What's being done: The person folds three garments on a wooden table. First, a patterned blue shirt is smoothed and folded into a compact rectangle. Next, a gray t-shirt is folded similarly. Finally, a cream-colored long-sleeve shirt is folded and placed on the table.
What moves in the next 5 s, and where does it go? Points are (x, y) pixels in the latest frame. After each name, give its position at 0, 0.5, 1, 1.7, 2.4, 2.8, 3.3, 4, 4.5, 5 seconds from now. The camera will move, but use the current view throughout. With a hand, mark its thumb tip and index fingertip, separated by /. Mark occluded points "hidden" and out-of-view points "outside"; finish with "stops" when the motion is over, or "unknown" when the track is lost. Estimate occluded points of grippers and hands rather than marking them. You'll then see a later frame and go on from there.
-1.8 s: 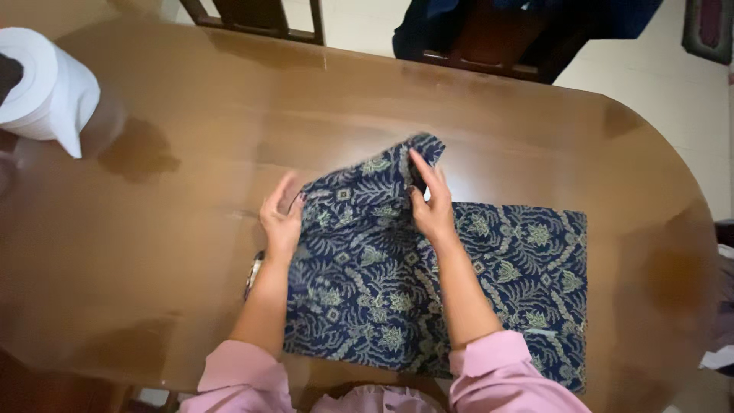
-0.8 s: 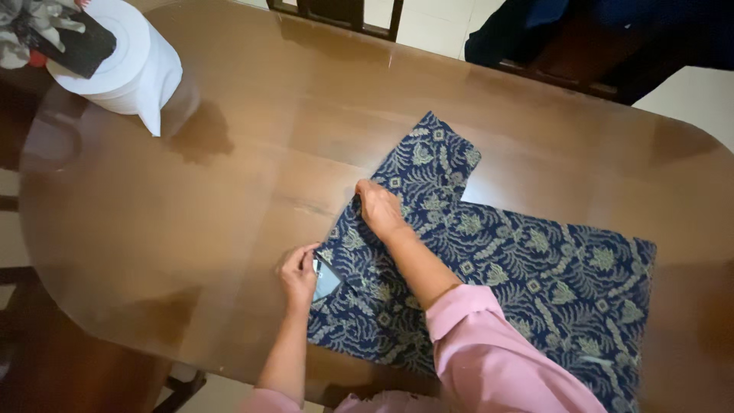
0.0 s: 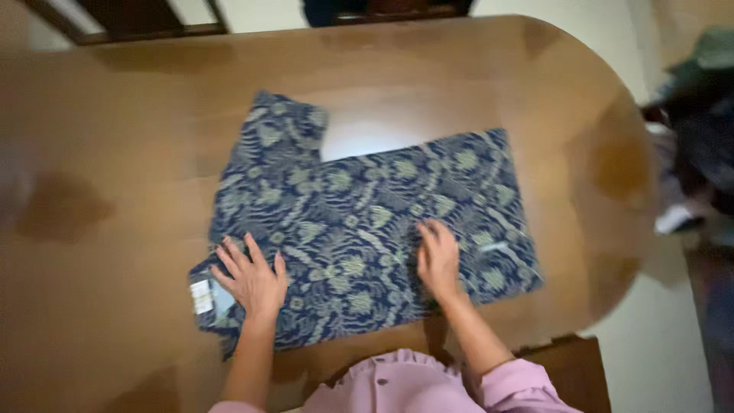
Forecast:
blue patterned shirt: (361, 241) (360, 230) (358, 233) (345, 240) (338, 241) (348, 245) (348, 245) (348, 245) (345, 235) (356, 244)
left hand: (282, 254)/(254, 233) (345, 277)/(355, 260) (323, 289)/(333, 271) (339, 171)/(343, 155) (326, 142)/(325, 138) (353, 166)/(358, 148) (248, 202)/(222, 175) (238, 132)/(201, 113) (223, 137)/(223, 130) (255, 273)/(259, 264)
right hand: (425, 246)/(422, 226) (515, 221)/(521, 220) (516, 231)/(521, 228) (487, 150)/(485, 140) (479, 125)/(483, 115) (440, 126)/(441, 105) (396, 173)/(410, 145) (451, 152)/(456, 125) (462, 144)/(461, 133) (486, 215)/(484, 203)

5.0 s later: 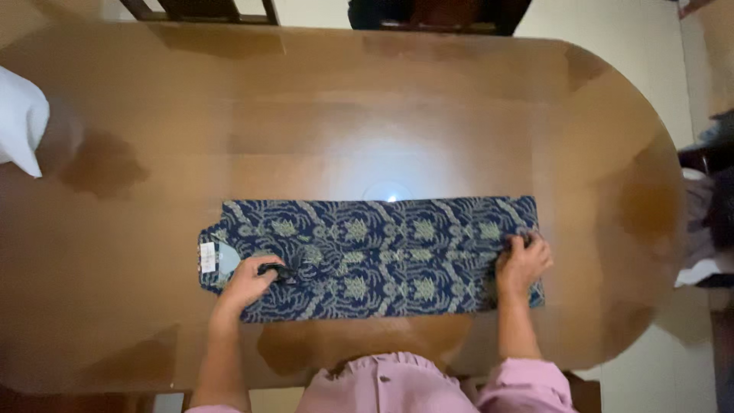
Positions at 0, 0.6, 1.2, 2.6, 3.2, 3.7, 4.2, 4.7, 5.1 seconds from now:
blue patterned shirt: (373, 258) (374, 259) (373, 265) (372, 253) (369, 263) (369, 263) (363, 260) (370, 270) (290, 274)
left hand: (272, 274)/(278, 266) (267, 278)/(272, 270) (382, 248)/(378, 217) (251, 227)/(257, 232) (294, 249)/(287, 225) (322, 252)/(300, 227) (384, 276)/(376, 242) (381, 275)/(373, 241) (270, 267)/(277, 249)
right hand: (508, 250)/(509, 238) (512, 262)/(509, 251) (397, 229)/(409, 200) (321, 228)/(331, 200) (307, 266)/(303, 232) (446, 249)/(456, 230) (503, 249)/(530, 247) (492, 219)/(494, 203) (241, 260)/(246, 233)

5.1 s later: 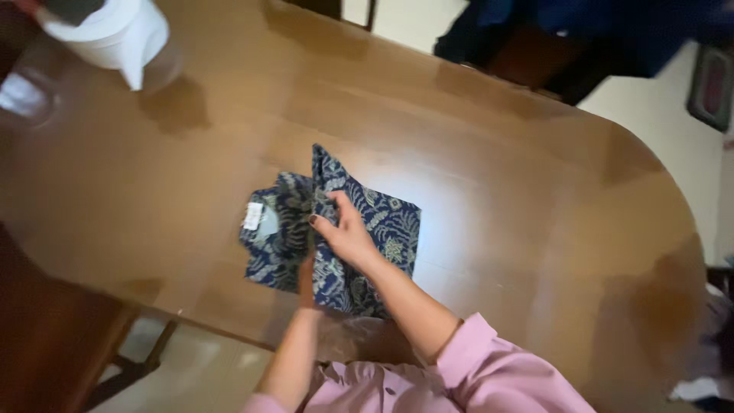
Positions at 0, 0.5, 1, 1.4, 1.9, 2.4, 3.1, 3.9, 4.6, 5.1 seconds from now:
blue patterned shirt: (344, 243) (348, 234) (340, 232) (321, 235) (334, 236) (275, 214) (138, 158) (135, 162) (117, 130) (117, 130)
left hand: (316, 237)/(324, 225) (279, 231)/(267, 219) (331, 218)/(323, 192) (246, 241)/(219, 227) (266, 244)/(253, 240) (166, 206)/(148, 202) outside outside (121, 156)/(79, 135) (353, 269)/(354, 233)
right hand: (311, 214)/(321, 194) (294, 227)/(292, 204) (366, 231)/(367, 201) (368, 202)/(375, 183) (370, 209)/(383, 200) (294, 184)/(294, 175) (129, 110)/(130, 103) (139, 94)/(122, 81) (253, 171)/(247, 147) (414, 305)/(423, 286)

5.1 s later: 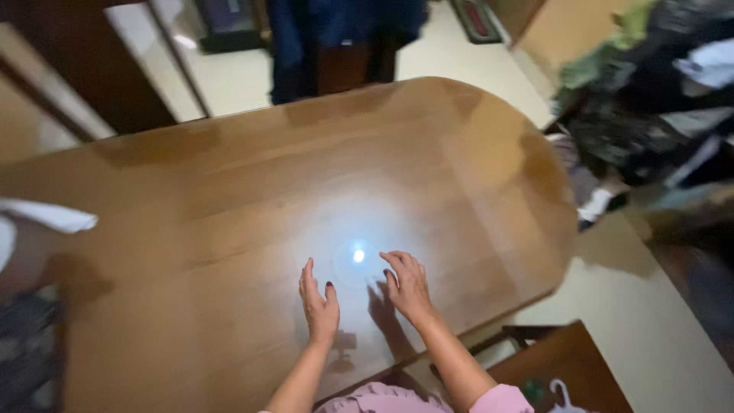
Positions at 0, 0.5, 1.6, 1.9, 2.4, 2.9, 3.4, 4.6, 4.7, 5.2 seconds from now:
gray t-shirt: (577, 174) (577, 174) (577, 174) (577, 174) (552, 180) (604, 127) (502, 170) (391, 230) (392, 229) (412, 226)
left hand: (328, 286)/(309, 260) (425, 272)/(412, 242) (529, 194)/(521, 173) (554, 172)/(554, 158) (573, 156)/(570, 138) (575, 162)/(563, 135) (487, 160)/(481, 163) (358, 258)/(357, 250) (357, 252)/(359, 247) (377, 247)/(368, 230)
right hand: (387, 273)/(383, 254) (491, 268)/(490, 251) (597, 205)/(603, 192) (580, 191)/(585, 181) (555, 184)/(577, 187) (594, 146)/(603, 145) (546, 167)/(551, 145) (427, 223)/(425, 223) (429, 220)/(426, 219) (458, 180)/(444, 165)

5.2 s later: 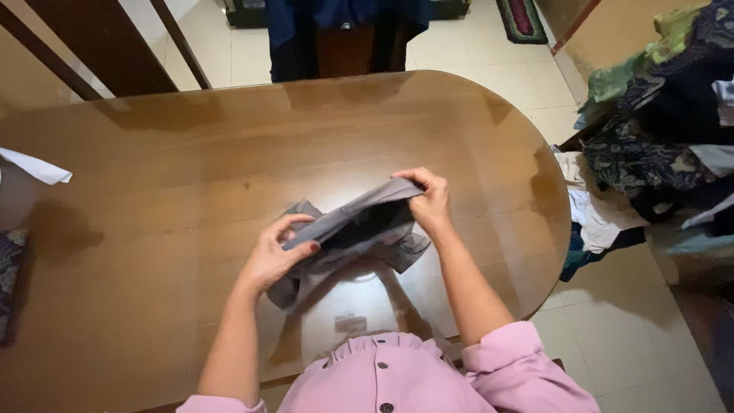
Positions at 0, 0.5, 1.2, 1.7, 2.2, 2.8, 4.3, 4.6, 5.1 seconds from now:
gray t-shirt: (350, 235) (349, 240) (428, 252) (329, 254) (353, 250) (335, 257) (307, 233) (333, 244) (340, 237)
left hand: (309, 251)/(306, 231) (383, 271)/(395, 261) (406, 308)/(406, 306) (279, 226)/(282, 212) (255, 268)/(256, 250) (297, 254)/(297, 236) (234, 236)/(228, 225) (297, 262)/(298, 254) (322, 272)/(332, 241)
right hand: (409, 193)/(393, 175) (344, 244)/(346, 230) (345, 230)/(342, 221) (375, 247)/(367, 244) (478, 178)/(478, 174) (358, 233)/(363, 240) (404, 176)/(407, 156) (407, 211)/(406, 198) (327, 272)/(327, 265)

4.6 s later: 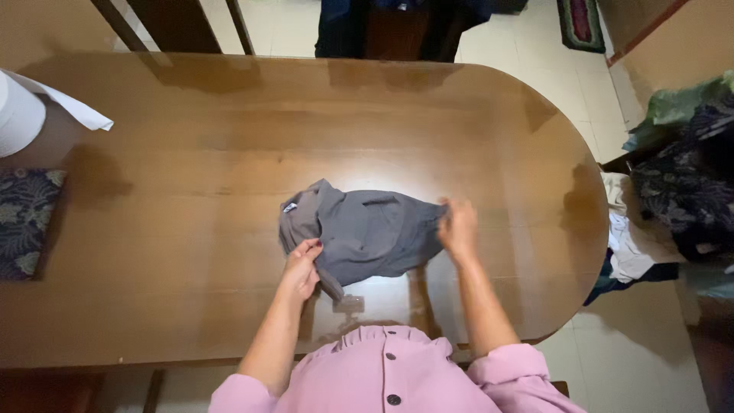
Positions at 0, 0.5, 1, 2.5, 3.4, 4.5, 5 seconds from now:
gray t-shirt: (358, 233) (367, 227) (366, 229) (333, 202) (344, 165) (374, 242) (392, 151)
left hand: (321, 244)/(323, 237) (347, 259)/(361, 230) (331, 213)/(342, 202) (314, 316)/(335, 287) (259, 234)/(252, 226) (221, 245)/(236, 225) (225, 143)/(214, 124)
right hand: (441, 212)/(442, 199) (353, 261)/(354, 253) (385, 245)/(392, 247) (462, 91)/(457, 70) (421, 235)/(422, 238) (533, 246)/(526, 237) (566, 188)/(564, 183)

